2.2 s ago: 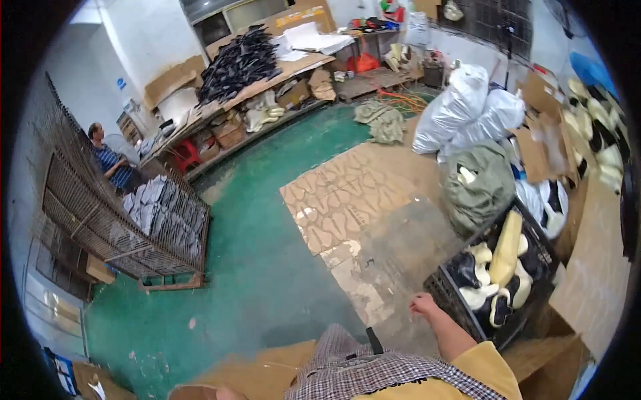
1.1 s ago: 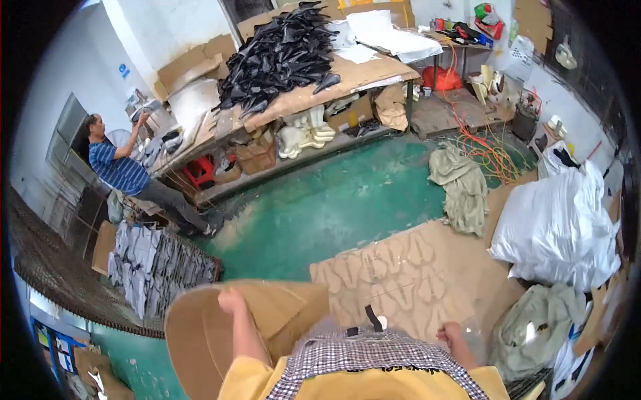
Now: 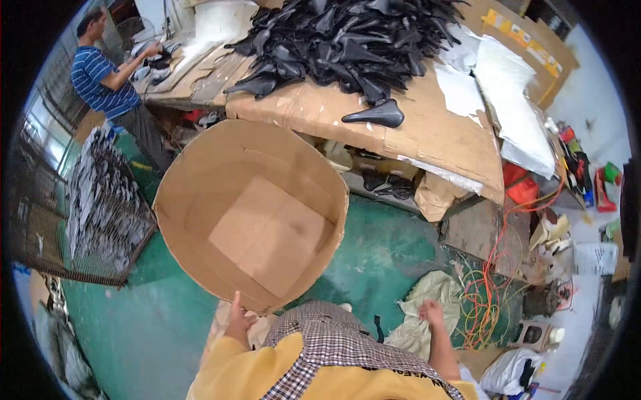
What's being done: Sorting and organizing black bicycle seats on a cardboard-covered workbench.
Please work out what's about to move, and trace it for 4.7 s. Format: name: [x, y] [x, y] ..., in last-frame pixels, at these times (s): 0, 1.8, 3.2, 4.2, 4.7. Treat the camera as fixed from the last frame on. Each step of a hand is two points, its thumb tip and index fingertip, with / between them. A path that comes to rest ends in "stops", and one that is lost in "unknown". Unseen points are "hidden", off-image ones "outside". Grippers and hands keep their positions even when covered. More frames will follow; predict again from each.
large open cardboard box: [250, 215] [270, 200] [260, 173] stops
bunch of black bicycle seats: hidden [364, 73] [339, 82] [324, 111] hidden
left hand: [230, 298]/[228, 304] [300, 272]/[296, 274] [313, 73]/[297, 75] [309, 66]/[300, 66] [352, 41]/[330, 35]
right hand: [417, 305]/[414, 308] [336, 128]/[332, 129] [371, 100]/[368, 98] [414, 82]/[411, 85] [390, 64]/[386, 66]

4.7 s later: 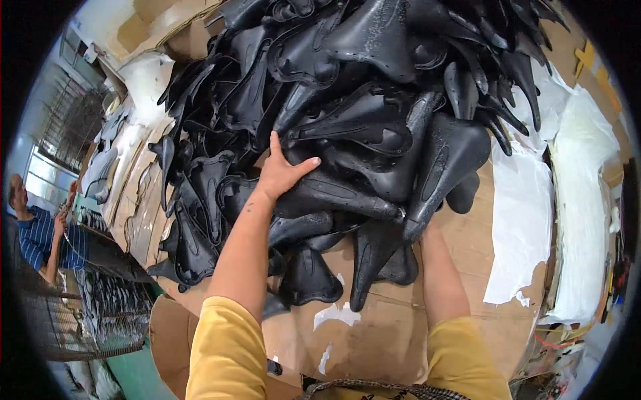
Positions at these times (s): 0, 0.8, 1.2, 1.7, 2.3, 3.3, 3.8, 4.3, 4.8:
bunch of black bicycle seats: [351, 200] [288, 309] [225, 395] hidden hidden hidden hidden hidden hidden
bunch of black bicycle seats: hidden hidden hidden [351, 164] [352, 179] [262, 325] [246, 369] hidden hidden
bunch of black bicycle seats: hidden hidden hidden hidden hidden hidden [254, 250] [259, 242] [240, 292]
left hand: [314, 164]/[272, 137] [250, 305]/[233, 266] [199, 392]/[198, 391] [204, 248]/[207, 242] [290, 148]/[271, 142] [230, 354]/[220, 340] [168, 331]/[162, 324] [190, 216]/[182, 201] [219, 271]/[211, 258]
right hand: [412, 179]/[405, 176] [281, 297]/[269, 291] [225, 394]/[219, 381] [475, 202]/[471, 194] [465, 131]/[461, 137] [258, 325]/[261, 304] [346, 232]/[356, 222] [323, 200]/[326, 192] [259, 283]/[257, 260]

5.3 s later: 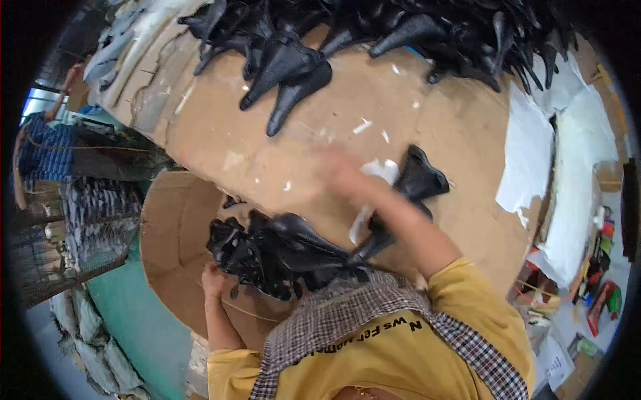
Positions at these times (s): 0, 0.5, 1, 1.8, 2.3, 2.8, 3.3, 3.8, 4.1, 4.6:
bunch of black bicycle seats: [290, 250] [295, 253] [257, 267] hidden hidden hidden hidden hidden hidden hidden
black bicycle seat shell: [419, 178] [387, 180] [288, 212] [264, 230] hidden hidden hidden hidden hidden hidden
bunch of black bicycle seats: hidden hidden hidden hidden [439, 11] [438, 16] [454, 39] [416, 74] [409, 66] [395, 63]
left hand: [231, 270]/[227, 262] [302, 253]/[282, 258] [276, 275]/[285, 279] [244, 254]/[254, 252] [278, 4]/[271, 5] outside [461, 21]/[441, 4] [354, 93]/[357, 75] outside [357, 11]/outside
right hand: [322, 180]/[316, 161] [412, 208]/[418, 200] [292, 258]/[286, 229] [294, 253]/[286, 242] [508, 93]/[497, 95] [503, 57]/[498, 56] [487, 72]/[478, 61] [475, 103]/[465, 95] [475, 102]/[464, 95] [456, 92]/[445, 86]

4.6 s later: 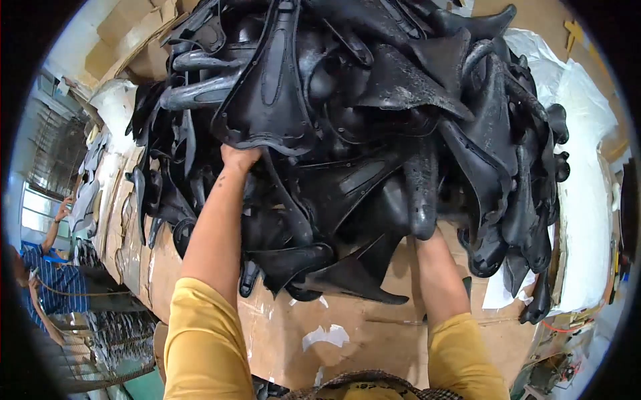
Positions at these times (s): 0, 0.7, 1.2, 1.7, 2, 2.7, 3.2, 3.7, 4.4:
large open cardboard box: [162, 355] [162, 355] [162, 355] [162, 355] [162, 355] [162, 355] [162, 355] [162, 355] outside
bunch of black bicycle seats: [335, 180] [306, 244] [223, 388] [241, 394] hidden hidden hidden hidden hidden
bunch of black bicycle seats: hidden hidden hidden [323, 197] [312, 196] [286, 230] [223, 359] outside hidden
left hand: [266, 140]/[251, 125] [260, 269]/[238, 245] outside/[204, 391] [173, 267]/[178, 258] [218, 175]/[225, 171] [250, 255]/[262, 243] [214, 378]/[214, 367] outside outside
right hand: [419, 185]/[405, 179] [302, 302]/[300, 275] outside [437, 234]/[436, 223] [418, 160]/[410, 164] [336, 228]/[335, 216] [227, 363]/[229, 341] [239, 371]/[235, 360] [273, 344]/[281, 346]

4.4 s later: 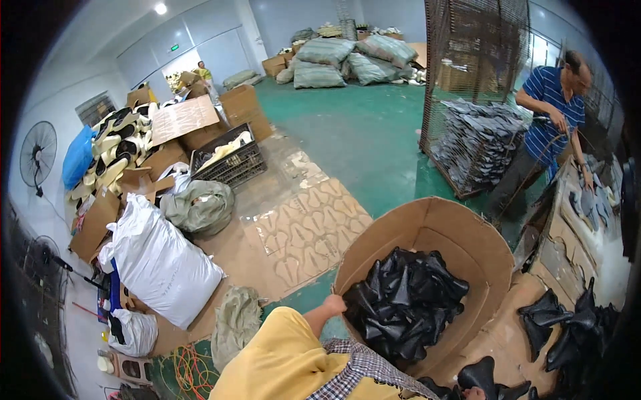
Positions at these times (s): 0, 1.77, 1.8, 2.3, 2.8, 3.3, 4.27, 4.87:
large open cardboard box: [421, 280] [424, 288] [414, 279] [442, 288] stops
bunch of black bicycle seats: hidden hidden hidden outside [458, 399] [460, 323] hidden hidden
left hand: [342, 310]/[338, 310] [353, 324]/[354, 321] [354, 322]/[354, 321] [431, 375]/[434, 366] [430, 389]/[431, 378] [433, 280]/[433, 274] [484, 360]/[489, 356] unknown
right hand: [476, 388]/[469, 390] [469, 361]/[479, 349] [468, 366]/[476, 357] outside outside [464, 344]/[465, 343] outside unknown

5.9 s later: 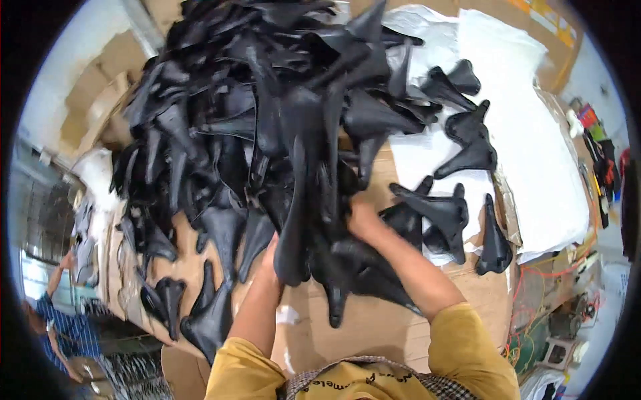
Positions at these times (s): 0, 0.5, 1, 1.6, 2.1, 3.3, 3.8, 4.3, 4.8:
bunch of black bicycle seats: [311, 200] [189, 375] hidden hidden hidden hidden hidden hidden hidden
bunch of black bicycle seats: hidden hidden [241, 169] [241, 160] [245, 170] [209, 354] hidden hidden hidden
bunch of black bicycle seats: hidden hidden hidden hidden hidden [235, 178] [235, 178] [240, 175] [265, 213]
left hand: [287, 239]/[289, 234] [191, 389]/[185, 380] [150, 240]/[158, 238] [178, 161]/[190, 160] [177, 167]/[192, 159] [188, 359]/[187, 348] [177, 252]/[167, 241] [212, 181]/[206, 163] [230, 226]/[227, 207]
right hand: [349, 211]/[344, 188] [223, 399]/[217, 390] [315, 178]/[316, 185] [295, 104]/[307, 92] [262, 122]/[285, 106] [228, 378]/[221, 365] [232, 173]/[233, 159] [257, 131]/[246, 120] [278, 183]/[270, 169]

